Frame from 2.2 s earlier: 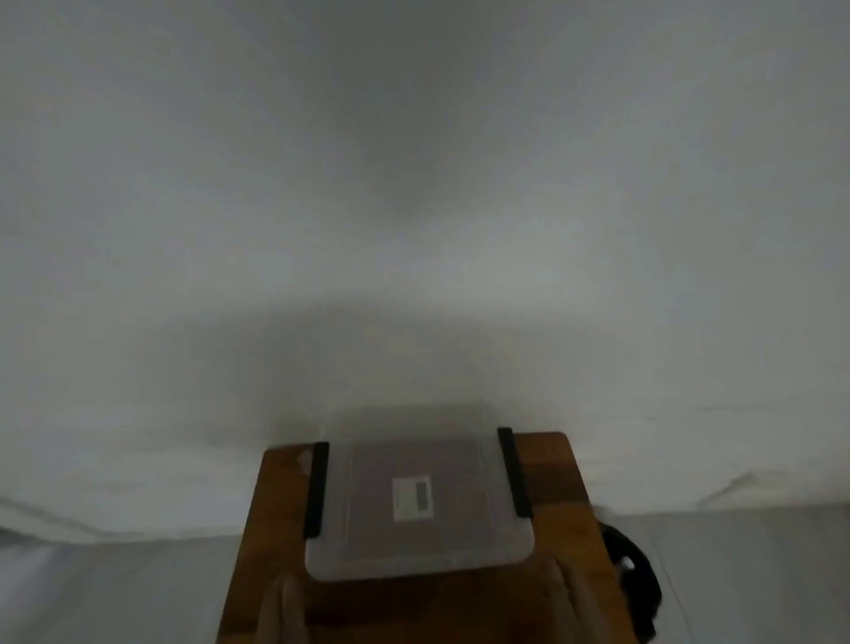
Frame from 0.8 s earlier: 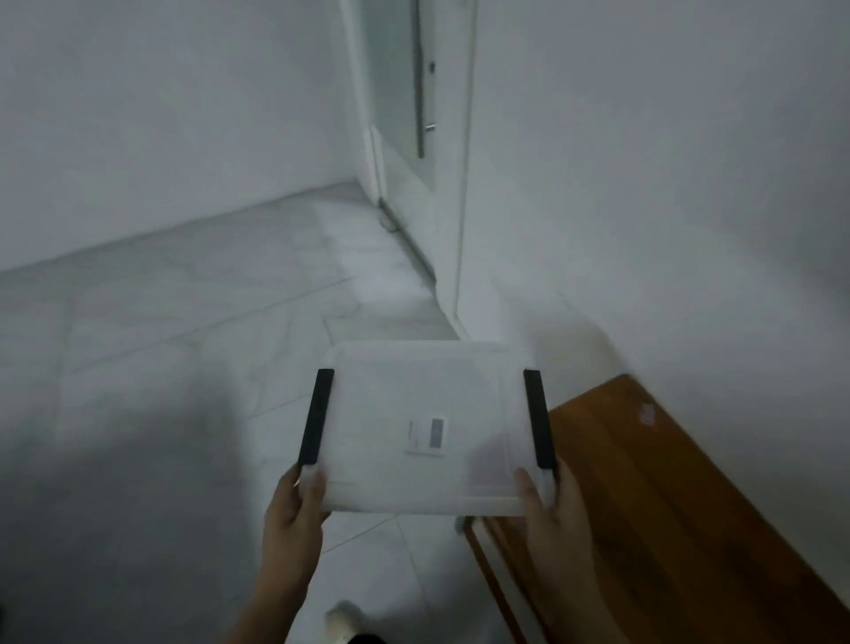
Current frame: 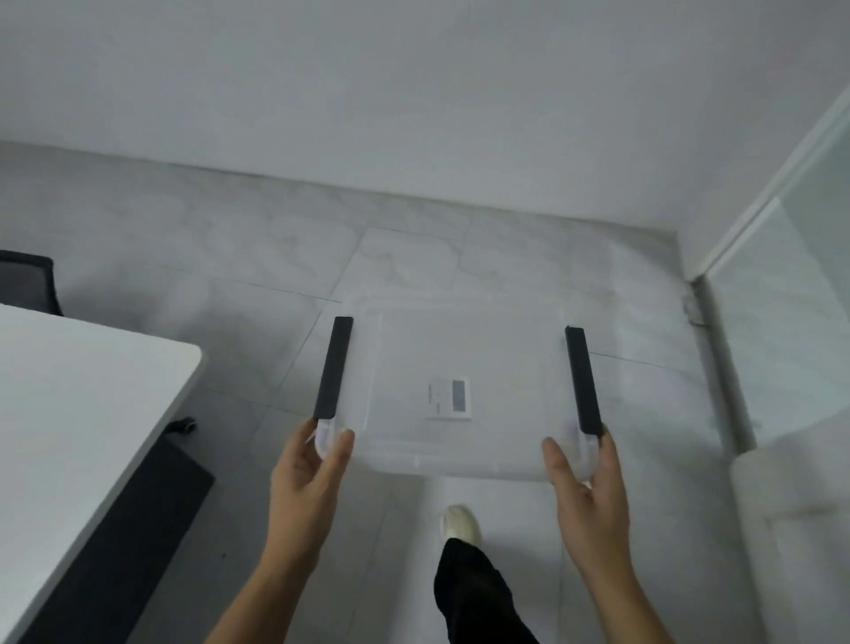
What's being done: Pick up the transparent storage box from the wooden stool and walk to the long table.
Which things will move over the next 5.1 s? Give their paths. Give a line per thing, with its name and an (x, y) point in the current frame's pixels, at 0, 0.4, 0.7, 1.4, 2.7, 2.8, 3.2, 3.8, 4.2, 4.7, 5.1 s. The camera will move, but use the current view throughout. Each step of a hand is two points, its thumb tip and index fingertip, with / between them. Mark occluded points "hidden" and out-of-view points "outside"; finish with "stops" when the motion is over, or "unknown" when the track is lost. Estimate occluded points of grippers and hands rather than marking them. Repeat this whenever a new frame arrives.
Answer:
transparent storage box with black latches: (456, 389) (305, 217) (236, 162) (110, 78) outside outside outside outside outside outside outside
transparent plastic lid: (456, 384) (303, 213) (235, 159) (109, 76) outside outside outside outside outside outside outside
small white digital timer: (449, 397) (307, 230) (242, 174) (116, 90) outside outside outside outside outside outside outside
left hand: (351, 436)/(344, 412) (234, 244)/(220, 243) (182, 183)/(171, 193) (69, 81)/(58, 90) outside outside outside outside outside outside outside
right hand: (555, 443)/(589, 408) (376, 208)/(387, 189) (290, 146)/(300, 131) (154, 62)/(162, 59) outside outside outside outside outside outside outside

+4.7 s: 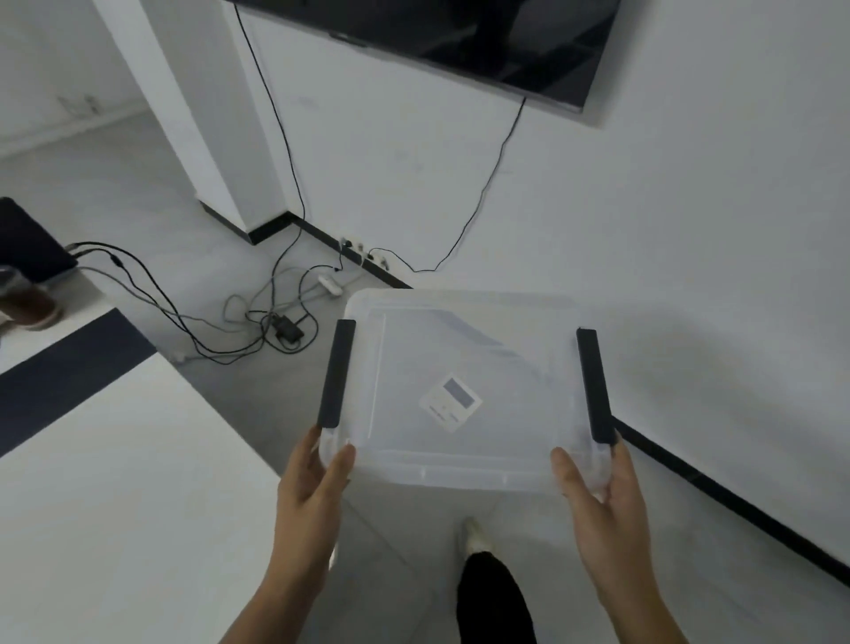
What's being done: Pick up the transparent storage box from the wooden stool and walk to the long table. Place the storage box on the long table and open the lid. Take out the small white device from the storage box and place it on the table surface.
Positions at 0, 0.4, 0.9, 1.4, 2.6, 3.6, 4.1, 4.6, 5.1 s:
transparent storage box with black latches: (465, 393) (295, 262) (83, 302) outside outside stops
transparent plastic lid: (465, 386) (292, 258) (79, 300) outside outside (13, 394) (134, 395) stops
small white digital timer: (452, 402) (296, 287) (103, 325) outside outside stops
left hand: (353, 447)/(343, 416) (235, 330)/(213, 326) (63, 375)/(42, 392) outside outside outside/(4, 456) (145, 443)/(160, 448) (12, 447)/outside (33, 440)/outside
right hand: (558, 454)/(584, 415) (370, 256)/(374, 227) (142, 254)/(152, 240) (2, 330)/outside outside (29, 335)/(21, 326) (125, 339)/(121, 340) outside (12, 442)/outside

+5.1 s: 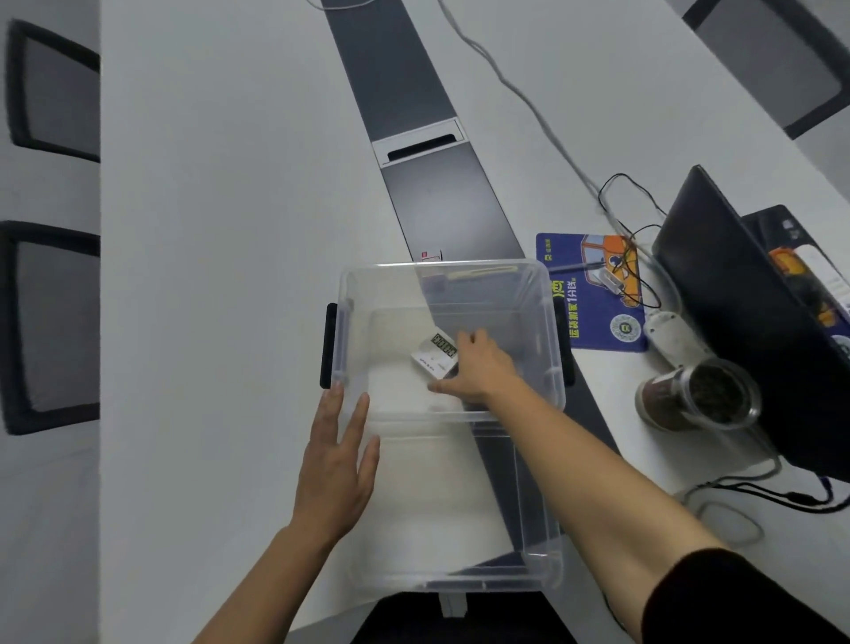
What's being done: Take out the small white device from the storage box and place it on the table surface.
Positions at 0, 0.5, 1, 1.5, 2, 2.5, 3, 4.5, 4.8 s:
small white digital timer: (437, 353) (457, 331) (396, 388) (389, 454) (379, 474) (369, 487) (361, 475) (243, 487) (226, 492)
left hand: (372, 439)/(362, 396) (373, 424)/(364, 397) (370, 387)/(380, 374) (351, 469)/(357, 434) (348, 489)/(344, 450) (346, 491)/(349, 481) (325, 490)/(338, 473) (214, 504)/(218, 494) (224, 494)/(219, 471)
right hand: (431, 386)/(461, 340) (441, 353)/(465, 342) (404, 413)/(419, 364) (413, 444)/(411, 422) (400, 475)/(403, 442) (388, 483)/(388, 448) (380, 491)/(363, 493) (246, 492)/(254, 481) (306, 486)/(328, 459)

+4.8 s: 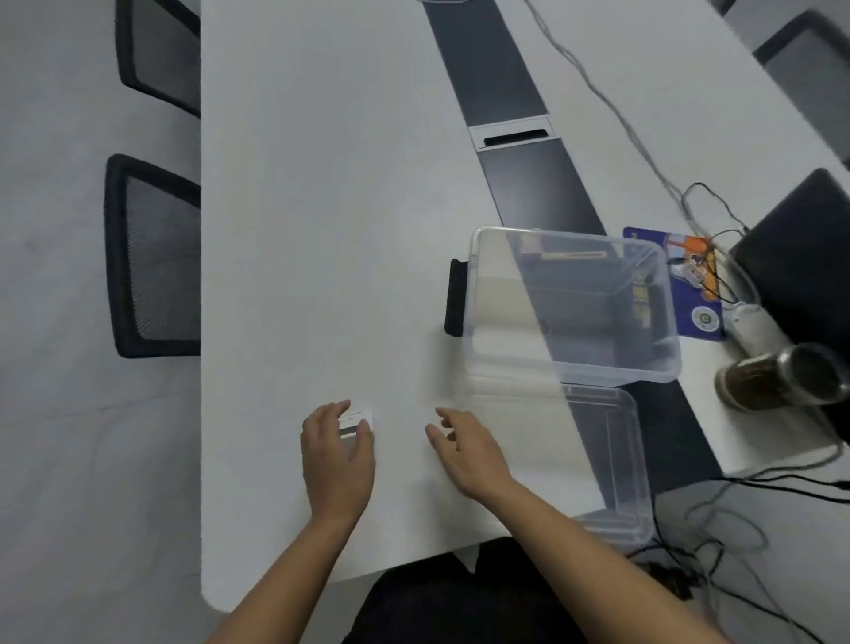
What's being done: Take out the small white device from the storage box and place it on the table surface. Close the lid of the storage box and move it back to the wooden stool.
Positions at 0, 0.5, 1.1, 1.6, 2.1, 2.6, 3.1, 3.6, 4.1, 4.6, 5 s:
transparent storage box with black latches: (568, 307) (568, 307) (568, 307) (568, 307) (560, 347) (552, 378) (561, 377) (561, 377) (561, 378) (498, 406) outside
transparent plastic lid: (551, 461) (541, 459) (542, 423) (565, 302) (562, 341) (553, 372) (561, 373) (561, 373) (561, 374) (496, 400) outside
left hand: (361, 422)/(351, 403) (480, 468)/(463, 443) (453, 422)/(439, 395) (474, 298)/(457, 265) (470, 333)/(457, 311) (465, 359)/(413, 372) (514, 386)/(455, 367) (512, 383)/(462, 363) (489, 376)/(466, 361) (396, 485)/(326, 453) outside
right hand: (430, 426)/(439, 407) (607, 474)/(653, 460) (654, 441)/(667, 436) (672, 313)/(682, 296) (672, 361)/(679, 338) (663, 389)/(680, 397) (636, 392)/(665, 388) (643, 391)/(668, 384) (650, 393)/(688, 371) (627, 399)/(617, 326) outside/(292, 494)

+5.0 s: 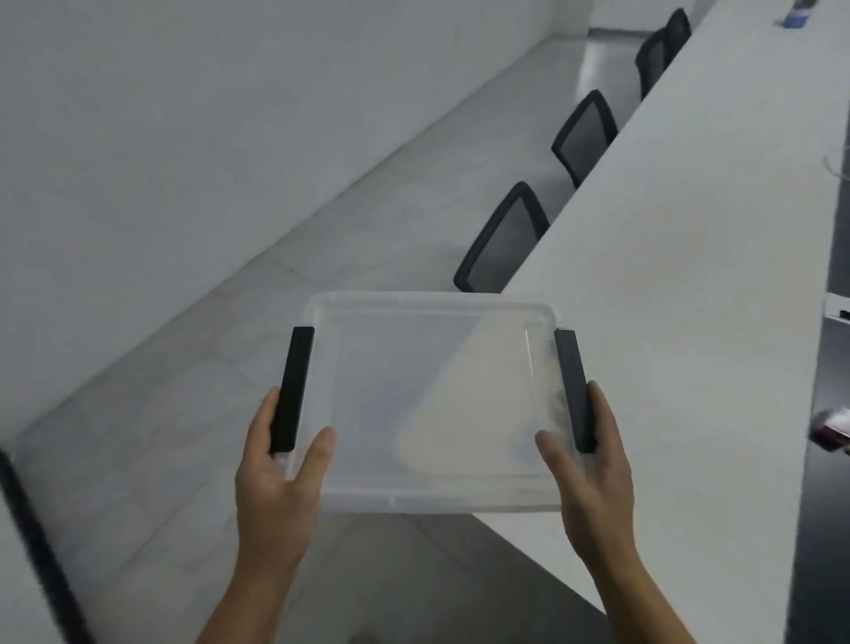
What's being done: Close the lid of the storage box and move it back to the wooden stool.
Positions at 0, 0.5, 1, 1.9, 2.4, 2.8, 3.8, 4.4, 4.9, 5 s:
transparent storage box with black latches: (433, 404) (201, 317) (281, 143) (478, 24) outside outside outside outside outside outside
transparent plastic lid: (433, 398) (201, 313) (281, 140) (479, 23) outside outside outside outside outside outside
left hand: (331, 429)/(285, 385) (117, 342)/(80, 315) (223, 146)/(201, 125) (448, 23)/(443, 11) outside outside outside outside outside outside
right hand: (545, 440)/(586, 376) (274, 329)/(326, 281) (324, 156)/(365, 140) (496, 28)/(527, 21) outside outside outside outside outside outside

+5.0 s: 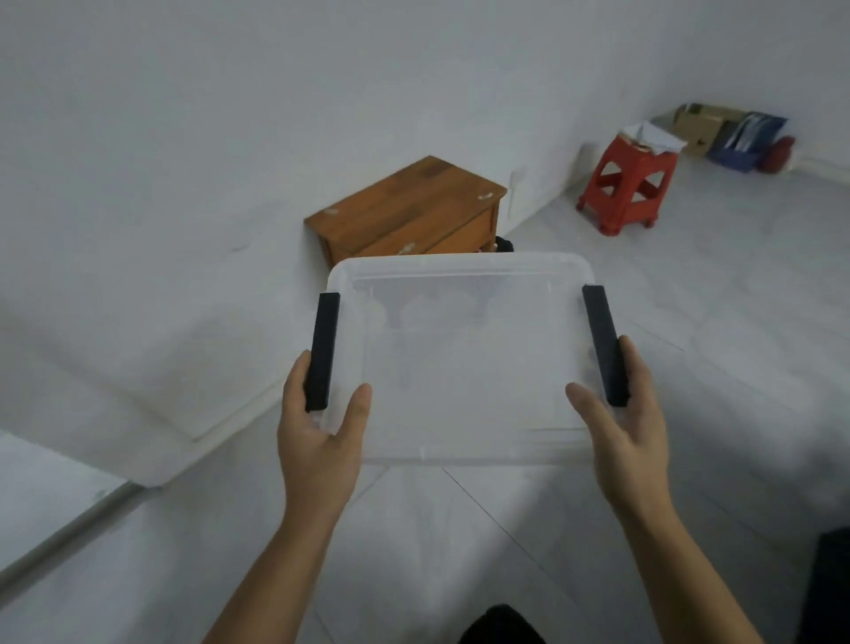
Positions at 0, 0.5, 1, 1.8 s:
transparent storage box with black latches: (464, 360) (474, 180) (412, 152) (390, 154)
transparent plastic lid: (464, 355) (474, 177) (412, 150) (389, 153)
left hand: (365, 388)/(313, 349) (411, 192)/(385, 172) (399, 169)/(358, 171) (383, 169)/(350, 171)
right hand: (579, 390)/(622, 336) (535, 183)/(559, 170) (441, 144)/(455, 125) (416, 146)/(416, 131)

